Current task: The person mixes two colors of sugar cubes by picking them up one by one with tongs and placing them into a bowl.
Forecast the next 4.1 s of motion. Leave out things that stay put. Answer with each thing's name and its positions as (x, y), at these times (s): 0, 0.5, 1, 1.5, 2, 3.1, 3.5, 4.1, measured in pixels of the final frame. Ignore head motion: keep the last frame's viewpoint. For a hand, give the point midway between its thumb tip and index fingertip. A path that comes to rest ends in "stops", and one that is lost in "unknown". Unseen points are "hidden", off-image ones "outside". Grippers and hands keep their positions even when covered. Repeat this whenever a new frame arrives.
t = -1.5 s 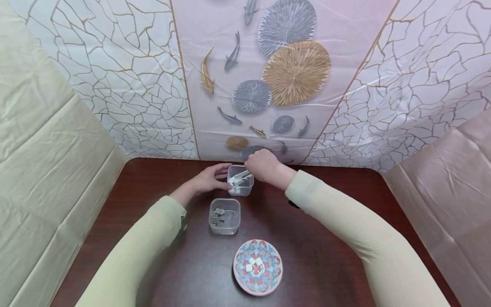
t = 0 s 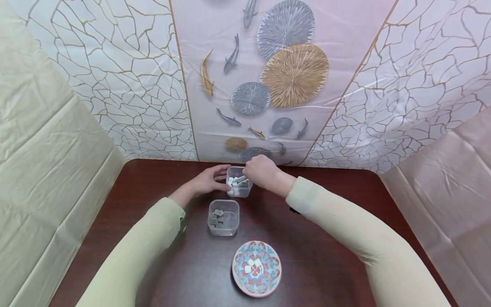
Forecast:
white tongs: (242, 180) (242, 176) (242, 178) (243, 177) (252, 175) (270, 243) (272, 250) (271, 225)
white sugar cube: hidden hidden (233, 182) (233, 180) (238, 180) (249, 249) (254, 257) (255, 257)
right hand: (258, 174) (260, 170) (259, 172) (261, 171) (275, 174) (293, 236) (297, 243) (292, 220)

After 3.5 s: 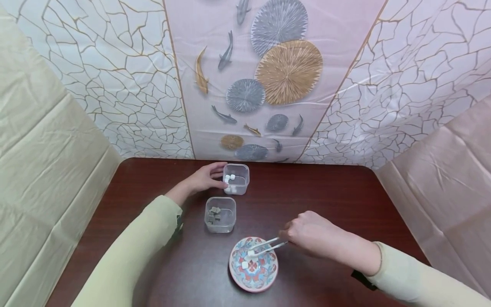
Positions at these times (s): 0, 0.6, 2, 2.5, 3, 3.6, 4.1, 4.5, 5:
white tongs: (269, 246) (267, 221) (243, 172) (241, 174) (243, 174) (241, 175) (243, 173) (249, 172) (259, 187)
white sugar cube: (232, 177) (232, 177) (232, 177) (232, 177) (232, 177) (233, 180) (234, 179) (236, 176) (242, 191)
right hand: (293, 238) (287, 215) (259, 167) (254, 166) (258, 169) (254, 169) (259, 168) (269, 170) (286, 184)

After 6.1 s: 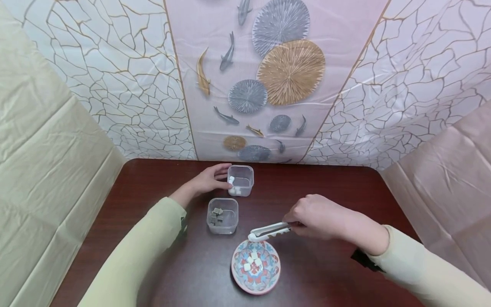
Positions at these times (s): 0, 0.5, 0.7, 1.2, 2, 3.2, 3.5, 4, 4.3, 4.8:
white tongs: (272, 230) (271, 247) (270, 249) (270, 228) (259, 172) (245, 176) (246, 174) (243, 178) (245, 177) (253, 173)
white sugar cube: (252, 236) (253, 255) (251, 259) stops
right hand: (298, 226) (295, 241) (296, 241) (297, 222) (280, 169) (260, 167) (262, 167) (257, 170) (260, 169) (273, 170)

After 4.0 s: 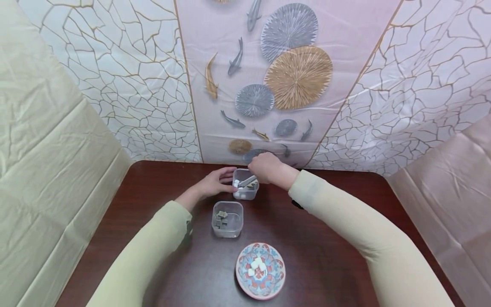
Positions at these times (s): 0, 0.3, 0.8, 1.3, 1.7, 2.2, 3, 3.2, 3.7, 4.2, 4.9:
white tongs: (249, 182) (251, 180) (259, 177) (268, 185) (275, 208) (281, 244) (282, 231) (280, 215) (268, 182) (257, 176) (251, 183)
white sugar cube: (241, 188) (242, 185) (246, 182) (252, 191) (256, 214) (264, 253) (266, 263) stops
right hand: (263, 174) (266, 173) (279, 173) (292, 183) (299, 205) (306, 235) (304, 225) (303, 211) (290, 178) (278, 168) (268, 174)

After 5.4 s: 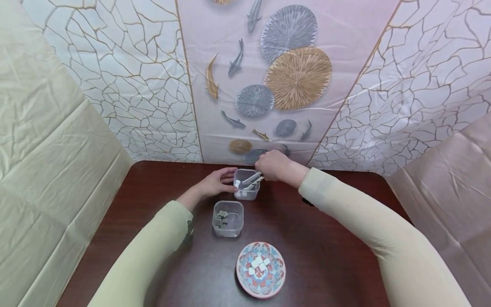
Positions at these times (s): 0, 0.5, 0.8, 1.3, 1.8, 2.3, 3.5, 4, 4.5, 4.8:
white tongs: (253, 180) (252, 183) (252, 181) (251, 182) (256, 178) (266, 183) (278, 246) (276, 217) (271, 184) (262, 176)
white sugar cube: hidden hidden (243, 189) (243, 188) (246, 185) (251, 191) (261, 259) stops
right hand: (270, 173) (268, 177) (267, 174) (266, 174) (276, 173) (288, 179) (302, 236) (296, 212) (290, 182) (283, 171)

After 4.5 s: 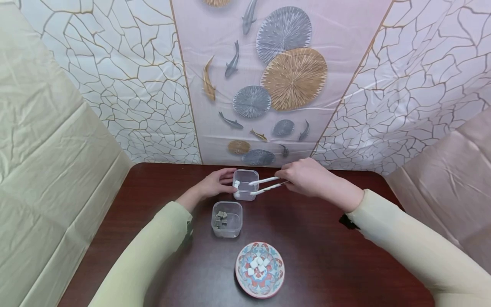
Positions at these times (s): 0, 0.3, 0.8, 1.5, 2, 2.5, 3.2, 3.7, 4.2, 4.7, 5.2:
white tongs: (269, 184) (260, 176) (251, 177) (245, 178) (247, 179) (247, 179) (251, 178) (258, 178) (266, 201) (271, 242) (276, 249)
white sugar cube: (237, 183) (237, 183) (237, 183) (237, 183) (240, 185) (240, 185) (242, 184) (245, 184) (250, 209) (255, 254) (261, 263)
right hand: (288, 181) (281, 171) (268, 170) (261, 170) (263, 170) (263, 170) (267, 170) (277, 173) (287, 193) (291, 230) (297, 237)

